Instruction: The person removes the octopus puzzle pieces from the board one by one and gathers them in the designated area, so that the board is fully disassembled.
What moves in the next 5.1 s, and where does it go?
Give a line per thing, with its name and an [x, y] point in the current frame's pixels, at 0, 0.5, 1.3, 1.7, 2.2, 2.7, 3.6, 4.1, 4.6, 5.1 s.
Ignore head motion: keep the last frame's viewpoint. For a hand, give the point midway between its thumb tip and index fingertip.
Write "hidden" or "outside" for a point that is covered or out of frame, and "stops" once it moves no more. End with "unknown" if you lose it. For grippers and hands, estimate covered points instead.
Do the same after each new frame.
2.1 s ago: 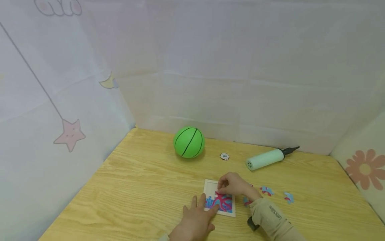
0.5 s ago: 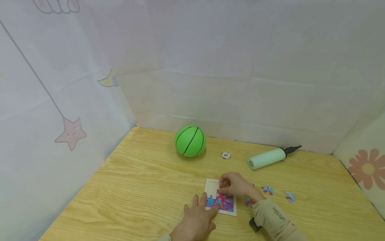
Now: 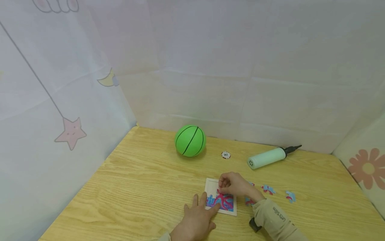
mostly pink octopus puzzle piece: [221, 197] [221, 199] [237, 193] [253, 195] [266, 204] [271, 207] stops
right hand: [214, 189] [213, 190] [232, 185] [248, 189] [258, 195] [262, 199] [265, 199] [265, 199] [255, 190] [235, 186]

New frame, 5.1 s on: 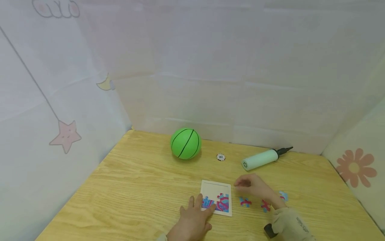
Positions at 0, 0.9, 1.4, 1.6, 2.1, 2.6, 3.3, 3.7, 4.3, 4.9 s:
blue and pink striped puzzle piece: [224, 198] [224, 198] [224, 198] [224, 198] [224, 198] [224, 198] [224, 194] [234, 190] [262, 190] [283, 205]
right hand: [231, 187] [217, 190] [217, 192] [217, 192] [216, 191] [216, 193] [217, 193] [228, 188] [256, 189] [277, 202]

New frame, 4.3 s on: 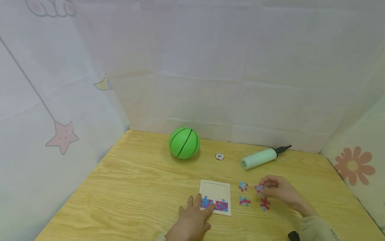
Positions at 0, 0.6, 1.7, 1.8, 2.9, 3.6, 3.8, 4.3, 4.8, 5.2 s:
blue and pink striped puzzle piece: [260, 189] [282, 204] [286, 207] stops
right hand: [255, 188] [276, 201] [280, 204] [280, 204] [231, 192] [200, 196] stops

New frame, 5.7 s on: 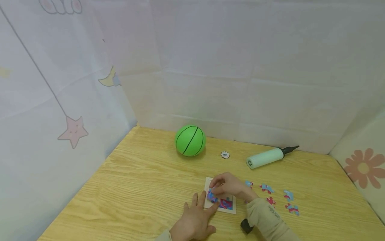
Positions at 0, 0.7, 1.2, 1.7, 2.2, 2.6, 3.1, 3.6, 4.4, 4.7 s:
blue and purple corner puzzle piece: [212, 197] [231, 194] [243, 205] [250, 217] stops
right hand: [206, 190] [226, 189] [239, 199] [245, 209] [244, 213] [245, 213] [245, 212] [242, 210] [229, 200] [221, 197]

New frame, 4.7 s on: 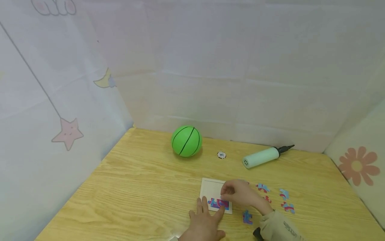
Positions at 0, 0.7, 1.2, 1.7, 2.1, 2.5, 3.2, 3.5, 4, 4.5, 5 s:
purple, blue and pink edge puzzle piece: [215, 203] [215, 203] [215, 203] [214, 204] [214, 204] [214, 201] [236, 196] [247, 201] [264, 217] [267, 222] [268, 222]
right hand: [217, 196] [207, 199] [207, 200] [207, 200] [208, 200] [207, 199] [229, 191] [241, 197] [256, 212] [258, 218] [256, 214]

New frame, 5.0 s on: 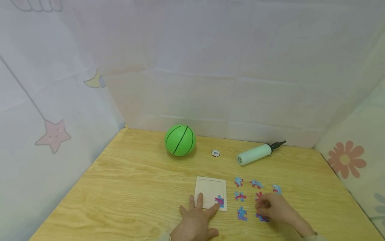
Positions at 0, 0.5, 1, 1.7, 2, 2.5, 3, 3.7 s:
pink and purple corner puzzle piece: [220, 202] [220, 202] [220, 202] [219, 203] [219, 203] [220, 203] [235, 198] hidden
left hand: [215, 218] [215, 219] [214, 219] [209, 216] stops
right hand: [251, 211] [221, 196] [212, 196] [213, 198] [213, 198] [212, 196] [227, 192] unknown

